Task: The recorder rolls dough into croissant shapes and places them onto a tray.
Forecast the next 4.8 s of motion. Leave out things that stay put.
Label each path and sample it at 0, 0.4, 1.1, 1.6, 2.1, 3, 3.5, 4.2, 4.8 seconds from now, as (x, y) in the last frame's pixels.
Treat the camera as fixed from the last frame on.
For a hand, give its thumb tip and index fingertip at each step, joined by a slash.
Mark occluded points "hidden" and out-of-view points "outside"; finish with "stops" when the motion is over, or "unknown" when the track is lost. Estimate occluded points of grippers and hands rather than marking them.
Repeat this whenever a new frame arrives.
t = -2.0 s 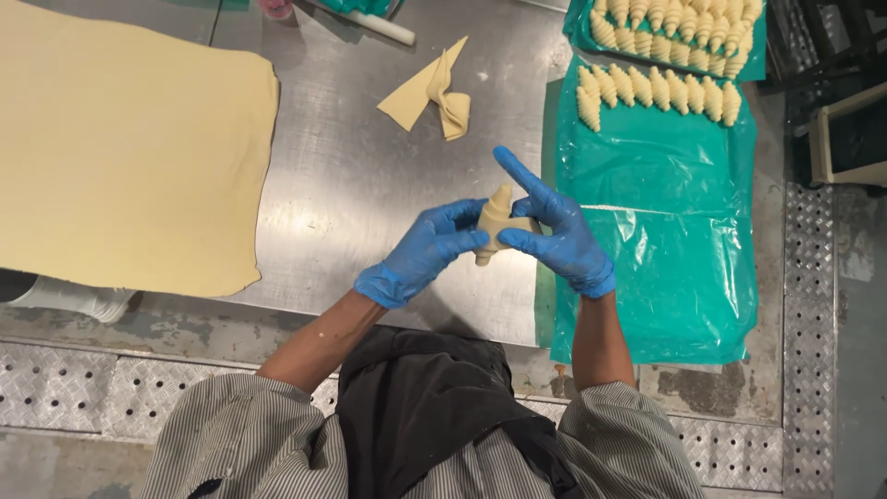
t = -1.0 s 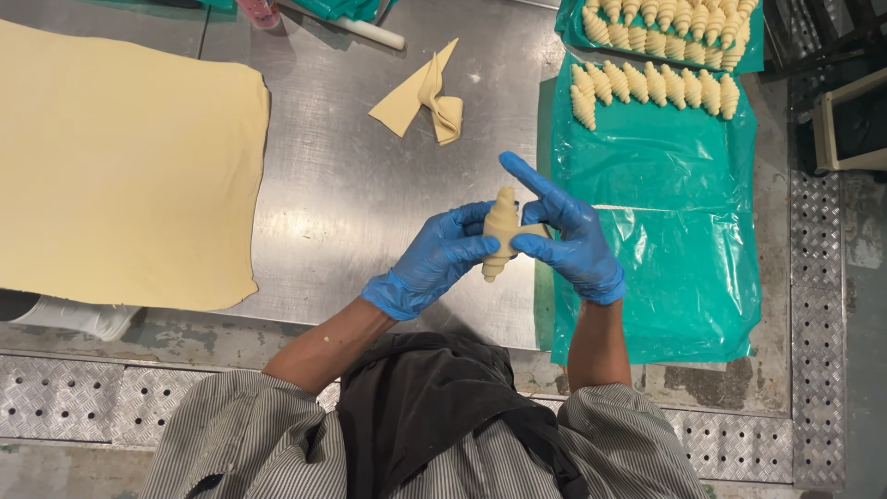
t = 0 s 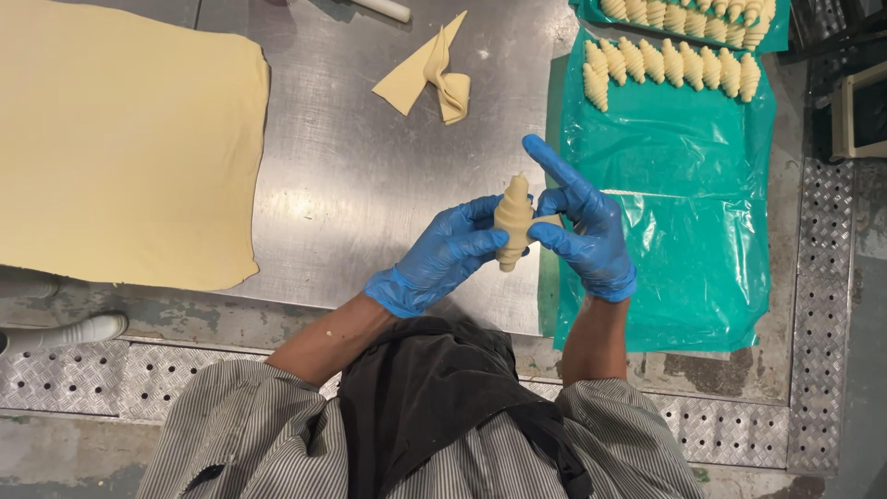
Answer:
rolled dough croissant: (513, 222) (510, 221) (510, 223) (507, 220) (510, 222) (513, 219) (512, 217) (551, 194) (596, 75)
left hand: (500, 235)/(513, 201) (499, 234)/(514, 204) (497, 235)/(510, 205) (497, 233)/(509, 202) (500, 234)/(512, 202) (502, 237)/(511, 201) (506, 235)/(513, 200) (530, 195)/(543, 171) (457, 157)/(455, 144)
right hand: (524, 238)/(537, 150) (522, 238)/(533, 153) (521, 235)/(534, 153) (519, 232)/(532, 152) (524, 229)/(538, 151) (524, 225)/(545, 150) (530, 219)/(552, 152) (571, 199)/(562, 157) (586, 83)/(592, 79)

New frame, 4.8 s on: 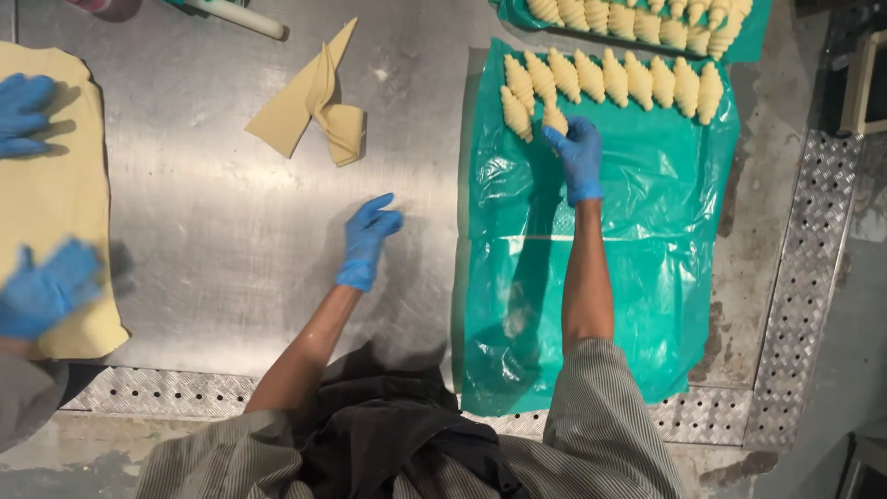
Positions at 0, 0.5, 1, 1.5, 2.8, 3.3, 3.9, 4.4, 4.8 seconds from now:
rolled dough croissant: (554, 122) (540, 100) (553, 115) stops
croissant dough piece: (342, 130) (342, 130) (337, 131) (362, 142) (332, 291) (360, 277) (369, 312) (360, 289) (355, 294)
dough triangle: hidden hidden hidden (357, 124) (424, 77) (388, 68) stops
left hand: (392, 217)/(391, 199) (321, 200)/(316, 196) (360, 145)/(331, 140) (354, 127)/(352, 124) (334, 296)/(322, 255) (344, 311)/(328, 253) (358, 338)/(346, 282) (366, 327)/(343, 289) (369, 369)/(353, 338)
right hand: (543, 131)/(552, 123) (532, 114)/(551, 98) (530, 135)/(555, 121) (364, 190)/(383, 144) (439, 48)/(436, 52) (418, 187)/(404, 195) (414, 274)/(388, 284) (364, 243)/(348, 244) (354, 258)/(345, 259)

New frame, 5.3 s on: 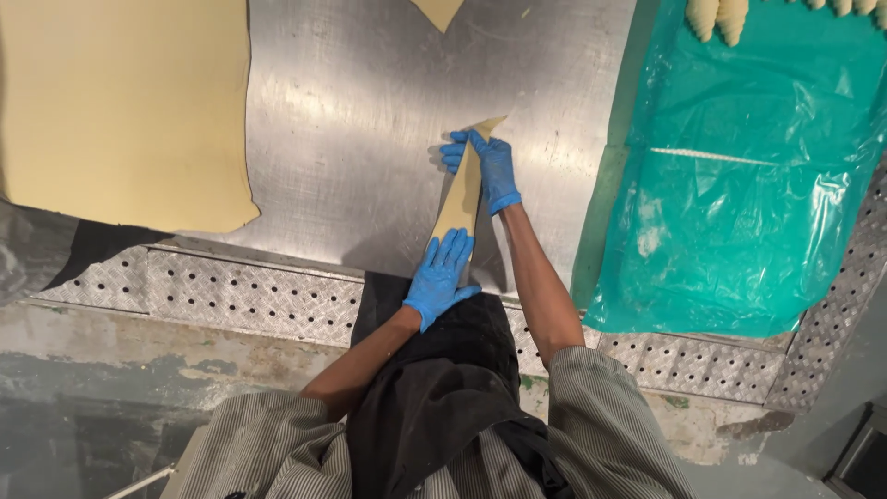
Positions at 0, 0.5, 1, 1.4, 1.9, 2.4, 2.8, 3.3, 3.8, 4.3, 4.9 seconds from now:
croissant dough piece: (462, 194) (473, 156) (475, 161) (483, 168) (483, 168) (476, 153) (472, 161) (469, 163) (470, 170) (465, 155) (461, 175)
left hand: (478, 289)/(469, 238) (479, 286)/(468, 235) (485, 289)/(475, 238) (466, 271)/(444, 206) (457, 277)/(441, 212) (448, 270)/(458, 213) (446, 268)/(458, 212) (447, 272)/(459, 218) (456, 292)/(461, 213) (463, 268)/(458, 205) (443, 231)/(455, 213)
right hand: (471, 131)/(453, 136) (505, 18)/(484, 27) outside/(489, 6) (507, 188)/(528, 158) (467, 257)/(499, 223) (447, 252)/(465, 215) (445, 252)/(466, 214) (446, 254)/(464, 217) (450, 247)/(466, 211) (448, 241)/(463, 204) (462, 231)/(460, 215)

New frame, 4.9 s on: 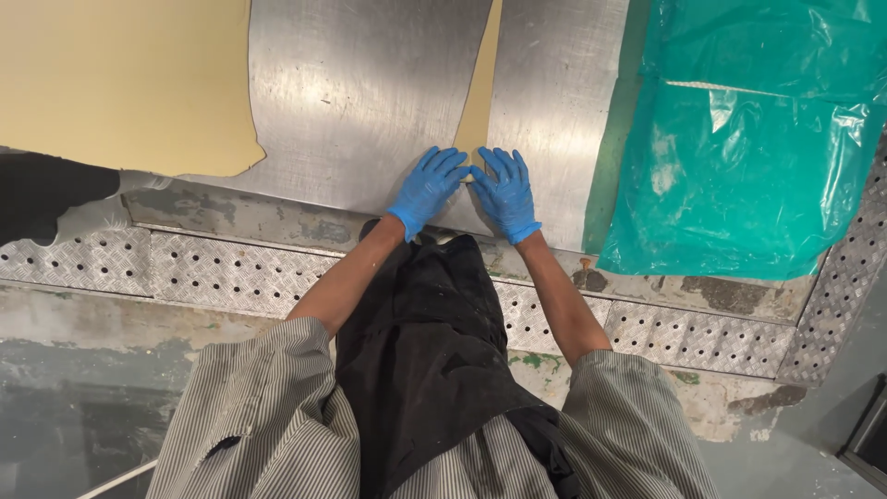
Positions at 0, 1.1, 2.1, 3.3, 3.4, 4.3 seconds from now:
croissant dough piece: (475, 122) (481, 137) (483, 148) (541, 230) (538, 238) (546, 246)
left hand: (455, 187)/(468, 166) (467, 187)/(473, 169) (471, 189)/(484, 161) (521, 231)/(536, 190) (524, 244)/(542, 195) (530, 253)/(547, 203)
right hand: (474, 185)/(473, 167) (475, 189)/(475, 168) (477, 187)/(481, 165) (544, 262)/(563, 153) (542, 268)/(565, 156) (558, 279)/(580, 174)

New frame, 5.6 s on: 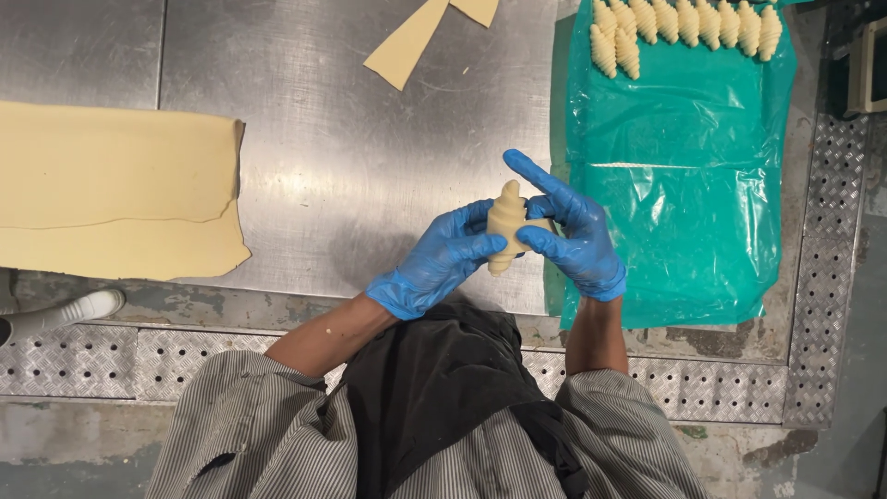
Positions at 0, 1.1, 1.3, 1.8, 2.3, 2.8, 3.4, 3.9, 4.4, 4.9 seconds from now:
croissant dough piece: (506, 227) (508, 225) (509, 226) (512, 228) (509, 225) (520, 216) (575, 129) (644, 33) (643, 9) (630, 9)
dough triangle: (403, 46) (403, 46) (403, 46) (403, 46) (403, 46) (403, 46) (403, 46) (403, 46) outside outside
left hand: (497, 237)/(511, 206) (497, 237)/(511, 205) (496, 236)/(510, 206) (499, 234)/(512, 206) (504, 239)/(513, 203) (512, 232)/(520, 197) (558, 136)/(564, 117) (526, 85)/(493, 70) (367, 32)/(357, 19) (394, 48)/(387, 47)
right hand: (519, 239)/(521, 160) (520, 232)/(526, 158) (523, 232)/(533, 159) (528, 227)/(539, 157) (524, 227)/(538, 158) (538, 218)/(556, 158) (597, 123)/(586, 96) (637, 42)/(637, 42) (633, 20)/(647, 11) (614, 74)/(607, 87)

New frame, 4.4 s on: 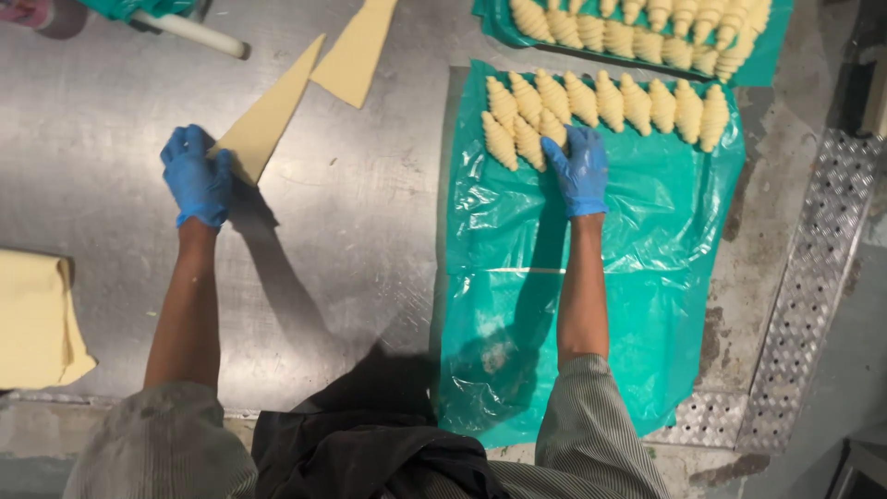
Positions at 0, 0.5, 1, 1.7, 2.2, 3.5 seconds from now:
croissant dough piece: (553, 133) (520, 159) (520, 159) (520, 159) (520, 159) hidden
dough triangle: (265, 122) (296, 118) (316, 297) (290, 321) (289, 318) (316, 296)
left hand: (226, 154)/(209, 142) (274, 151)/(268, 146) (304, 324)/(293, 299) (329, 402)/(306, 362) (330, 408)/(311, 361) (322, 389)/(287, 334)
right hand: (543, 142)/(563, 127) (506, 222)/(501, 230) (311, 271)/(290, 278) (284, 294)/(276, 292) (282, 232)/(274, 235) (343, 340)/(371, 311)

